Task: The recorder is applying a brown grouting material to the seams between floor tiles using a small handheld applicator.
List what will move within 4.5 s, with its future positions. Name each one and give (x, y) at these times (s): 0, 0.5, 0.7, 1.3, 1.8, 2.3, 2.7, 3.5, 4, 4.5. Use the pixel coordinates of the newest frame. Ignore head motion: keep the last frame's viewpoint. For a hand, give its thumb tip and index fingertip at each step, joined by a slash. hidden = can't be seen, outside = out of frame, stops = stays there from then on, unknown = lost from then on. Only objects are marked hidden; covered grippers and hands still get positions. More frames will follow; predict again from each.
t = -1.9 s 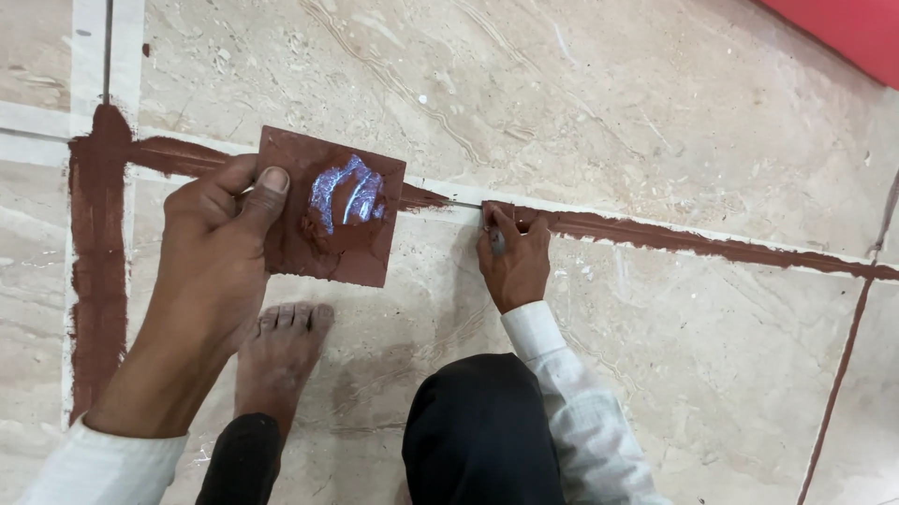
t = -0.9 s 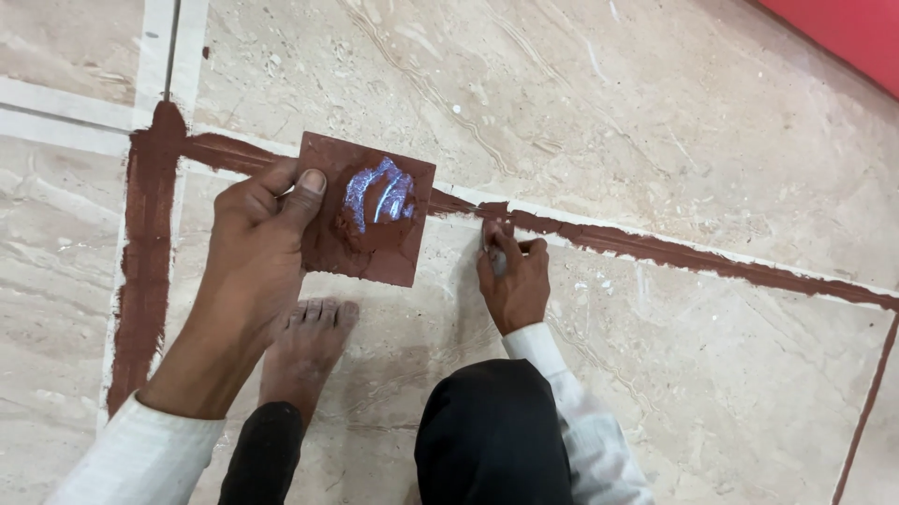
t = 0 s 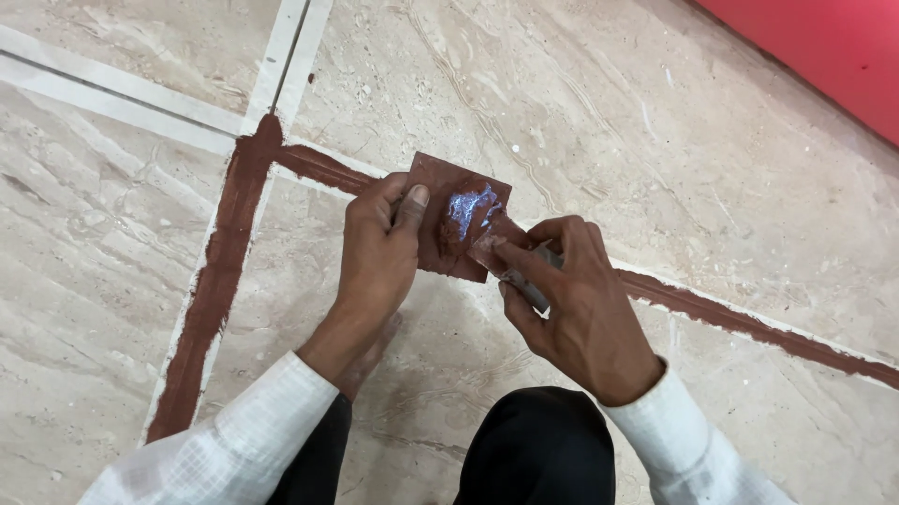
large square grout-covered plate: (455, 217) (403, 187) (394, 194) (390, 198) (395, 195) (399, 196) (400, 201) (411, 198) (464, 230) (449, 227)
small metal scraper blade: (514, 261) (554, 252) (524, 248) (532, 249) (546, 257) (551, 258) (556, 279) (570, 251) (518, 230) (532, 267)
left hand: (426, 185)/(438, 204) (366, 159)/(390, 155) (361, 165)/(382, 158) (357, 170)/(379, 158) (362, 168)/(383, 157) (367, 169)/(388, 166) (369, 167)/(391, 161) (378, 167)/(400, 160) (426, 197)/(450, 201) (414, 185)/(441, 189)
right hand: (504, 291)/(495, 242) (554, 256)/(556, 242) (506, 253)/(519, 233) (520, 260)/(530, 239) (532, 269)/(541, 245) (540, 271)/(549, 250) (550, 287)/(560, 268) (569, 268)/(569, 238) (510, 270)/(521, 218) (534, 311)/(527, 264)

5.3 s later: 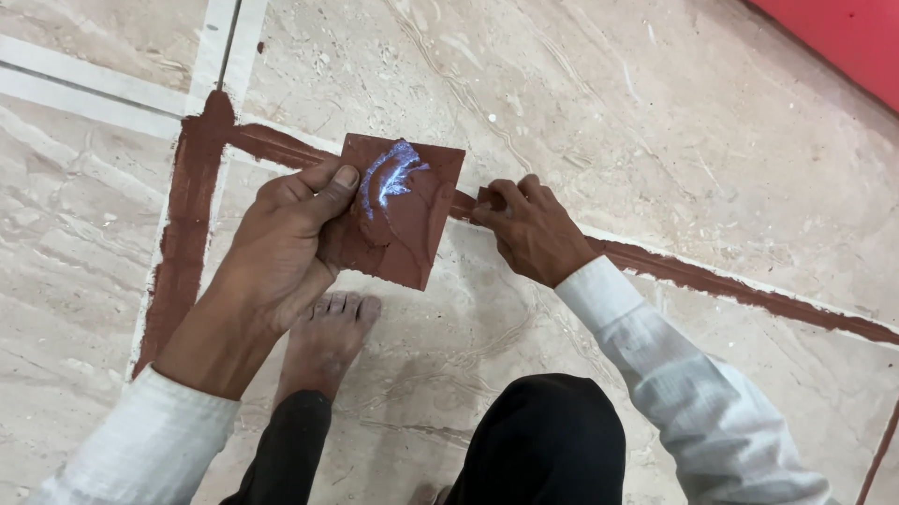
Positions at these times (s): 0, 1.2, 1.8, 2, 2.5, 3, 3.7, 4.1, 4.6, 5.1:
large square grout-covered plate: (396, 210) (351, 215) (457, 227) (476, 226) (365, 195) (251, 243) (28, 260) (50, 268) (63, 273) (67, 277)
small metal scraper blade: (493, 202) (699, 265) (532, 232) (540, 230) (537, 236) (444, 237) (284, 158) (296, 153) (290, 124) (302, 94)
left hand: (351, 167)/(379, 169) (319, 173)/(353, 166) (418, 180)/(451, 182) (429, 185)/(460, 185) (307, 157)/(339, 169) (147, 218)/(192, 188) outside outside outside/(4, 210) outside/(9, 210)
right hand: (498, 230)/(475, 213) (699, 273)/(689, 264) (529, 277)/(538, 215) (534, 273)/(538, 222) (543, 290)/(503, 239) (460, 283)/(414, 239) (311, 184)/(270, 159) (320, 174)/(294, 161) (310, 157)/(278, 129) (317, 119)/(282, 103)

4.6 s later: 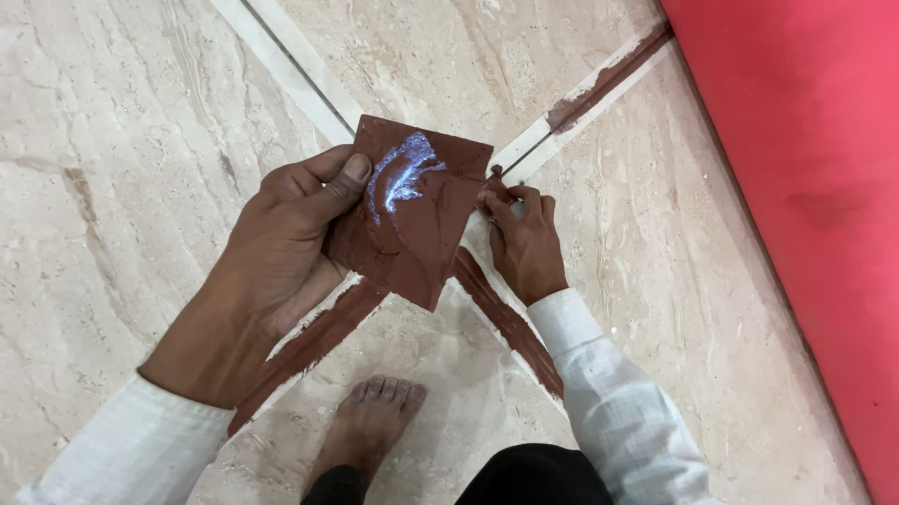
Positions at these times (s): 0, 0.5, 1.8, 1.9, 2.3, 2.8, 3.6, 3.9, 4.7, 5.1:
large square grout-covered plate: (407, 209) (413, 213) (397, 218) (398, 217) (410, 203) (466, 209) (390, 204) (394, 201) (390, 207) (391, 199)
small metal scraper blade: (500, 195) (522, 183) (543, 161) (549, 167) (561, 164) (551, 240) (582, 162) (599, 168) (526, 191) (573, 168)
left hand: (363, 158)/(404, 153) (371, 158)/(412, 156) (353, 163)/(395, 163) (356, 160)/(398, 162) (355, 155)/(398, 153) (430, 165)/(443, 174) (341, 160)/(377, 155) (348, 156)/(385, 153) (340, 161)/(373, 157) (340, 153)/(378, 150)
right hand: (495, 222)/(490, 193) (519, 202)/(505, 180) (548, 184)/(542, 160) (560, 185)/(541, 165) (560, 198)/(555, 150) (562, 273)/(531, 240) (584, 184)/(584, 154) (605, 186)/(593, 163) (517, 192)/(526, 181) (574, 185)/(573, 155)

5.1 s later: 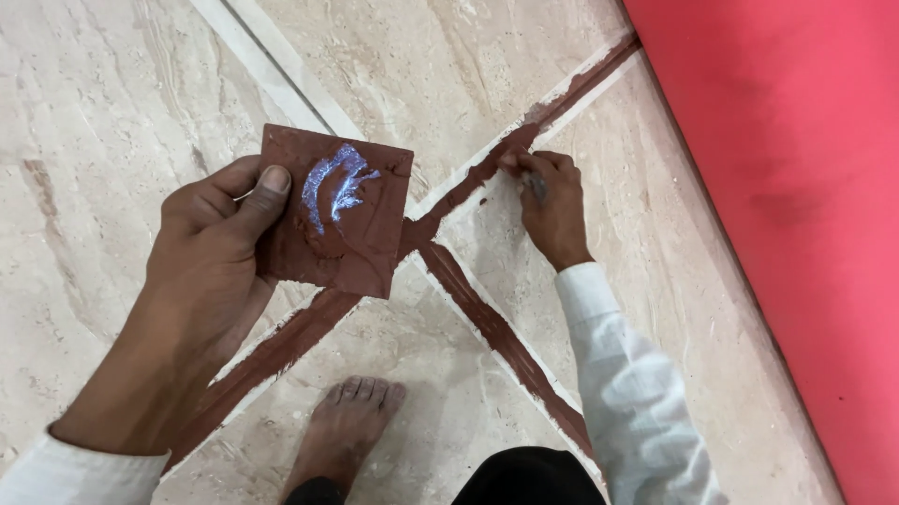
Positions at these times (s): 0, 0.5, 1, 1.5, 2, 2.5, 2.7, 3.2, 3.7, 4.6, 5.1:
large square grout-covered plate: (333, 212) (326, 209) (330, 198) (315, 199) (279, 205) (418, 220) (397, 233) (314, 203) (290, 226) (257, 219) (239, 229)
small metal scraper blade: (524, 171) (525, 169) (447, 204) (467, 183) (585, 87) (483, 215) (474, 234) (509, 188) (441, 169) (538, 91) (520, 148)
left hand: (274, 168)/(317, 164) (269, 166)/(309, 162) (267, 154)/(312, 150) (255, 154)/(298, 151) (217, 160)/(261, 157) (364, 188)/(402, 183) (355, 193)/(393, 188) (256, 161)/(308, 152) (361, 390)/(376, 364) (369, 422)/(376, 384) (169, 182)/(233, 172)
right hand: (526, 187)/(522, 159) (540, 186)/(526, 159) (458, 229)/(438, 212) (476, 208)/(460, 191) (582, 105)/(571, 93) (486, 263)/(486, 207) (477, 282)/(469, 229) (517, 204)/(482, 195) (457, 188)/(431, 174) (538, 112)/(526, 86) (519, 155)/(514, 135)

